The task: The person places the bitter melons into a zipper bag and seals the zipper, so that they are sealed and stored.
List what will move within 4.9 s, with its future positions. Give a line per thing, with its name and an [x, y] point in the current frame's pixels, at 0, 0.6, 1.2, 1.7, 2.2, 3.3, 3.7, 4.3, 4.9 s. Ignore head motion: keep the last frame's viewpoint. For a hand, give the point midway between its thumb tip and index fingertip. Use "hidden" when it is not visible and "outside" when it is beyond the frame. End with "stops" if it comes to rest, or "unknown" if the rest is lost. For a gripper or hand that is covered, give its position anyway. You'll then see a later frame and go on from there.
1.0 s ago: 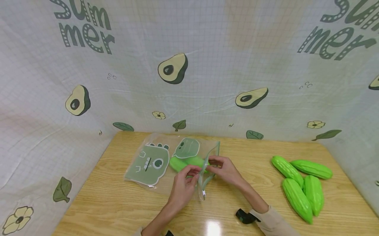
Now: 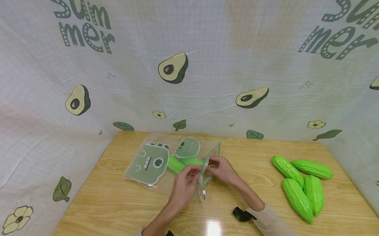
right hand: [204, 166] [202, 166] [200, 168] [204, 168] [209, 169] [229, 171] [234, 173] [245, 177] [258, 182]

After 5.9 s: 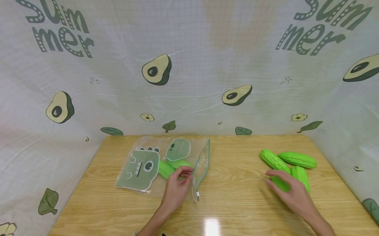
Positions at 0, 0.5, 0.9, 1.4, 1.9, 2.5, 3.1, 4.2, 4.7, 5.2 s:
green bitter melon: [282, 185] [282, 185] [282, 185] [284, 188] [283, 188] [279, 185] [273, 181] [261, 171] [253, 169] [245, 166]
right hand: [271, 181] [280, 189] [287, 195] [288, 197] [288, 197] [286, 193] [281, 189] [269, 178] [261, 175] [253, 171]

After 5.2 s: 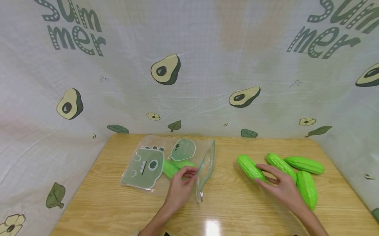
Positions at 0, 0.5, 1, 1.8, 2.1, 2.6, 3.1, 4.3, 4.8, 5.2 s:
green bitter melon: [171, 170] [171, 170] [171, 170] [171, 170] [171, 170] [171, 170] [171, 170] [171, 170] [168, 174] [165, 176]
green bitter melon: [184, 166] [184, 166] [184, 166] [184, 166] [184, 166] [184, 166] [184, 166] [181, 165] [178, 166] [176, 166]
green bitter melon: [252, 169] [242, 167] [235, 165] [220, 164] [217, 164] [212, 163] [206, 162] [196, 161] [192, 162] [190, 162]
right hand: [259, 174] [250, 172] [242, 170] [226, 169] [223, 168] [217, 167] [211, 166] [203, 166] stops

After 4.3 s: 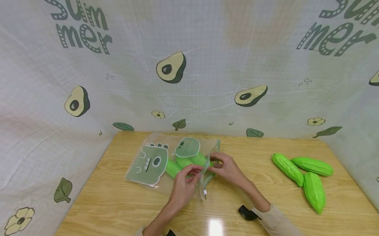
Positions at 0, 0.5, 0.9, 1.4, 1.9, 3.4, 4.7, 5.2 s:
green bitter melon: [175, 170] [172, 172] [170, 174] [168, 176] stops
green bitter melon: [186, 164] [182, 165] [180, 165] [177, 166] stops
green bitter melon: [201, 161] [197, 161] [194, 161] [192, 162] [189, 163] stops
right hand: [208, 165] [206, 165] [205, 165] [204, 166] [200, 165] [209, 166] [228, 168] [237, 169]

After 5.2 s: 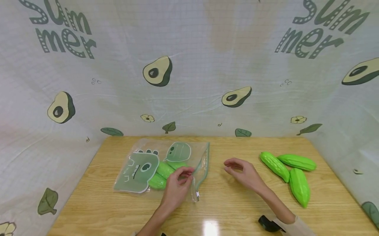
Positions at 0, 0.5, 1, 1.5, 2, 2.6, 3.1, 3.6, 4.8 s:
green bitter melon: [275, 166] [275, 166] [275, 166] [275, 166] [275, 166] [276, 165] [275, 166] [275, 166] [266, 162]
right hand: [226, 169] [238, 169] [251, 166] [266, 165] [278, 167] [282, 171] [283, 172] [282, 172] [275, 168]

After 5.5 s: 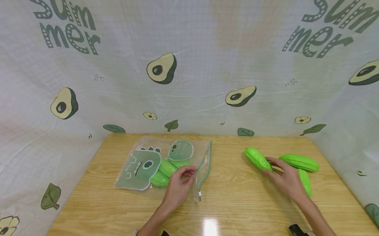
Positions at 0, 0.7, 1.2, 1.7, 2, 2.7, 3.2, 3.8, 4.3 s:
green bitter melon: [259, 160] [248, 159] [240, 159] [233, 158] [229, 159] [219, 161] [215, 162] [208, 161] [203, 159]
right hand: [267, 166] [256, 165] [250, 165] [242, 165] [238, 165] [228, 168] [222, 169] [216, 166] [210, 164]

